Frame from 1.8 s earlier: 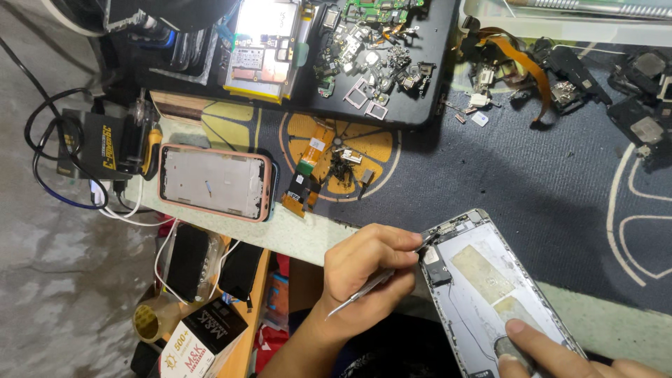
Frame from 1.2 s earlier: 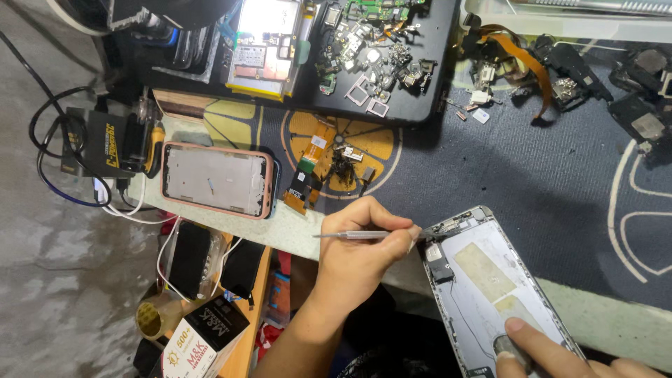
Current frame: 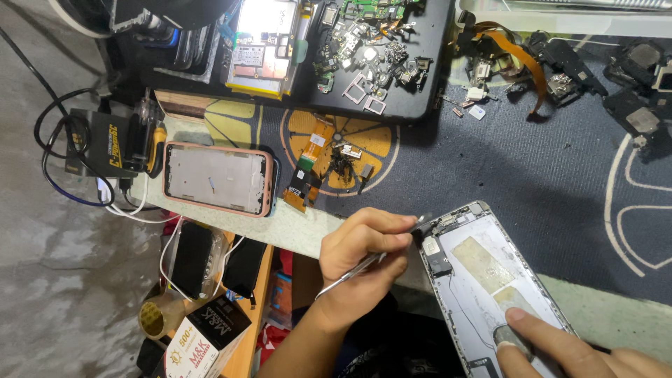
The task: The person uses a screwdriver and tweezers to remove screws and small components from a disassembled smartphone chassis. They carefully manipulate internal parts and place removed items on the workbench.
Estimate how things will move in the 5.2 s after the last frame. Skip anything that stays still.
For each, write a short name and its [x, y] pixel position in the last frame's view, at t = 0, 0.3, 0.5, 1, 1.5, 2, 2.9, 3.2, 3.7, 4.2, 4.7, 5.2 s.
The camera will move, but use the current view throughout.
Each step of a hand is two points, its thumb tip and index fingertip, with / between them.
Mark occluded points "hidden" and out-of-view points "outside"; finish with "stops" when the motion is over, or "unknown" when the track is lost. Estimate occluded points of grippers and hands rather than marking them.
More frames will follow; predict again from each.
silver smartphone chassis: [491, 293] [490, 293] [490, 294] [475, 222] [513, 245] [510, 258] [507, 225] [496, 223] [535, 300] [558, 275] [584, 282] [582, 252]
metal pry tool: [362, 266] [372, 277] [354, 264] [359, 248] [466, 210] [612, 158] [569, 122] stops
red-capped screwdriver: hidden hidden hidden [520, 315] [557, 301] [556, 292] [380, 277] [390, 248] [404, 234] [411, 226] [389, 201] [402, 237]
left hand: [410, 259]/[404, 244] [416, 264]/[408, 256] [400, 256]/[395, 248] [407, 230]/[375, 214] [624, 176]/[658, 161] [635, 181]/outside [355, 275]/[333, 310] [393, 234]/[384, 252] [414, 234]/[378, 227] [421, 228]/[382, 216] [409, 207]/[355, 195] [430, 227]/[363, 248]
right hand: [517, 376]/[511, 343] [515, 372]/[509, 344] [514, 372]/[509, 342] [553, 292]/[514, 264] [578, 303]/[531, 266] [557, 293]/[532, 260] [574, 278]/[586, 232] [516, 308]/[549, 222] [515, 366]/[662, 277] [469, 296]/[501, 207] [478, 274]/[592, 200] [597, 182]/[523, 149]

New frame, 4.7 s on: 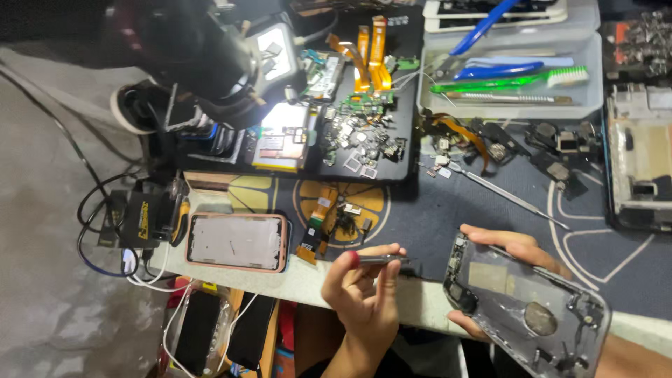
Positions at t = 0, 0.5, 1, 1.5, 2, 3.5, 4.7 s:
silver smartphone chassis: [523, 306] [532, 293] [519, 299] [516, 300] [512, 303] [512, 305] [498, 278]
red-capped screwdriver: [378, 259] [388, 278] [417, 281] [411, 290] [415, 292] [426, 292] [479, 258]
left hand: [394, 266]/[352, 254] [408, 272]/[361, 283] [428, 277]/[403, 287] [428, 280]/[397, 298] [431, 281]/[404, 298] [437, 276]/[418, 301] [474, 292]/[500, 260]
right hand: [455, 316]/[506, 242] [524, 237]/[473, 219] [500, 296]/[504, 243] [442, 300]/[492, 240] [448, 299]/[490, 246] [474, 292]/[490, 252] [464, 314]/[476, 221]

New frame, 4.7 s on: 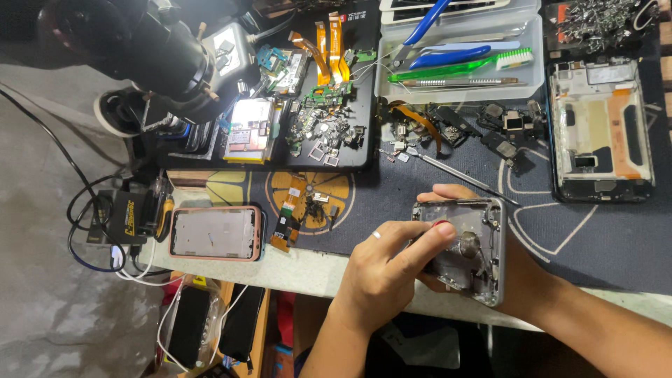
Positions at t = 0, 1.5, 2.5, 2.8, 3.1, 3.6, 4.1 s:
red-capped screwdriver: [436, 228] [409, 238] [389, 243] [394, 249] [420, 257] [424, 249] [412, 246]
left hand: [436, 261]/[449, 227] [412, 253]/[412, 235] [403, 243]/[372, 240] [412, 245]/[393, 250] [428, 262]/[433, 264] [417, 264]/[438, 251] [420, 260]/[411, 257]
right hand: [433, 284]/[440, 195] [427, 285]/[435, 197] [413, 265]/[422, 205] [418, 270]/[418, 237] [424, 276]/[428, 213] [426, 286]/[433, 209] [429, 284]/[429, 210]

